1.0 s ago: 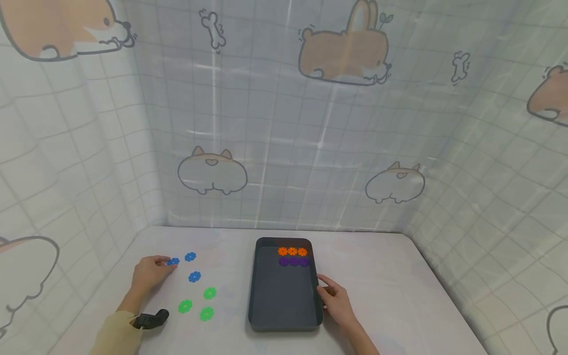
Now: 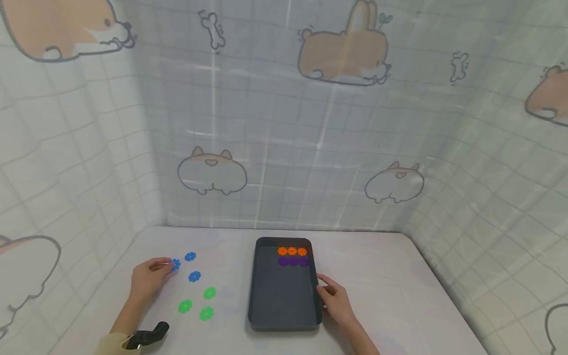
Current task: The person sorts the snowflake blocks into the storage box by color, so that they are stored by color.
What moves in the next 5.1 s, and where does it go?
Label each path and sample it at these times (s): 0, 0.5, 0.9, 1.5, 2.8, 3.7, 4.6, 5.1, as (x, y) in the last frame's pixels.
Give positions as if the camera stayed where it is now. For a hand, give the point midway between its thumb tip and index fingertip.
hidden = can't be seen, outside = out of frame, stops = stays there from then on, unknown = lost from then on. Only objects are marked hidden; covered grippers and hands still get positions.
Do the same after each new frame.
blue snowflake block: (176, 264) (199, 263) (229, 265) (261, 262) (301, 260) (306, 269) stops
left hand: (161, 265) (184, 262) (216, 264) (249, 261) (291, 260) (298, 267) stops

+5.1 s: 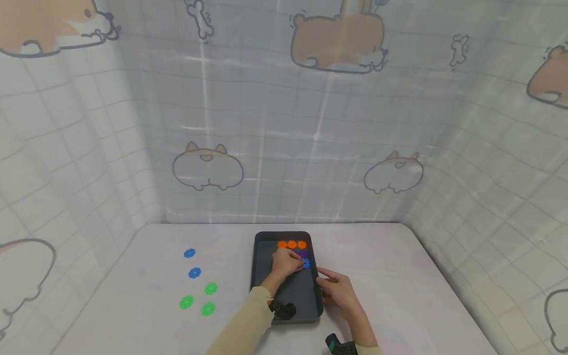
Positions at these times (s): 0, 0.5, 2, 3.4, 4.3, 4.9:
blue snowflake block: (194, 272) (194, 272) (194, 272) (196, 268) (240, 254) (283, 255)
left hand: (296, 265) (295, 264) (175, 278) (184, 270) (229, 255) (272, 254)

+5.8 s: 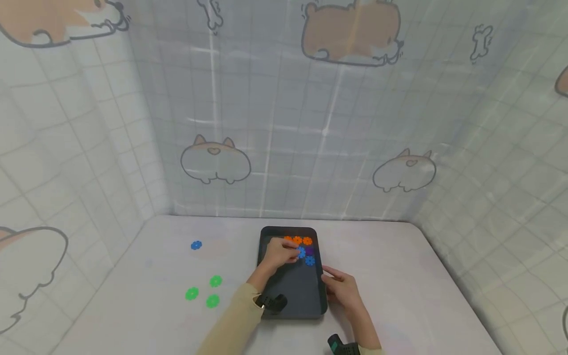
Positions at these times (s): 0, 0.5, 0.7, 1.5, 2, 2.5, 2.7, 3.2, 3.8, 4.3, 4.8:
left hand: (292, 251) (289, 255) (289, 256) (289, 259) (290, 260) (290, 261) (290, 262) (290, 262) (275, 241) (207, 224) (186, 238)

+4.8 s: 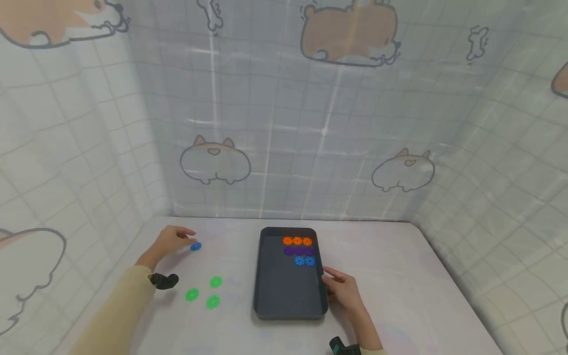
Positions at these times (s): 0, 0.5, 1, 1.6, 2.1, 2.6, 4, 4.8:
blue snowflake block: (195, 247) (196, 246) (198, 243) (231, 239) (252, 240) (274, 242) (290, 252) (290, 259)
left hand: (185, 239) (187, 246) (190, 246) (220, 239) (242, 240) (265, 241) (281, 251) (281, 258)

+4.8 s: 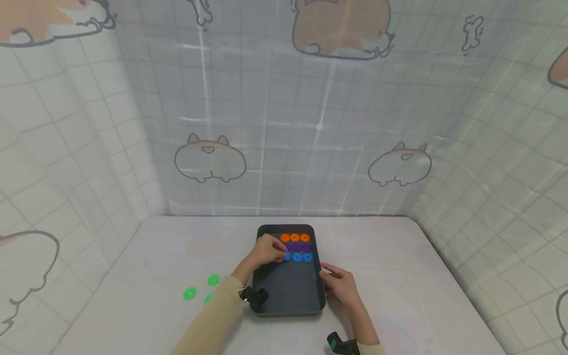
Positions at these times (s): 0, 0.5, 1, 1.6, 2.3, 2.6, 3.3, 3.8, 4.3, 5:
left hand: (278, 255) (278, 258) (278, 259) (278, 259) (278, 259) (279, 257) (242, 260) (195, 282) (184, 296) (189, 287)

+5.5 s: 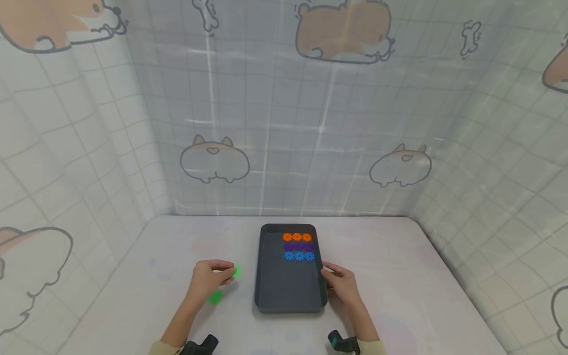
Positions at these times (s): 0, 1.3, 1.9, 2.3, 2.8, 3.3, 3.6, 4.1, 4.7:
green snowflake block: (236, 271) (298, 262) (308, 262) (312, 264) stops
left hand: (225, 271) (290, 262) (299, 262) (303, 264) (305, 268) (304, 270) stops

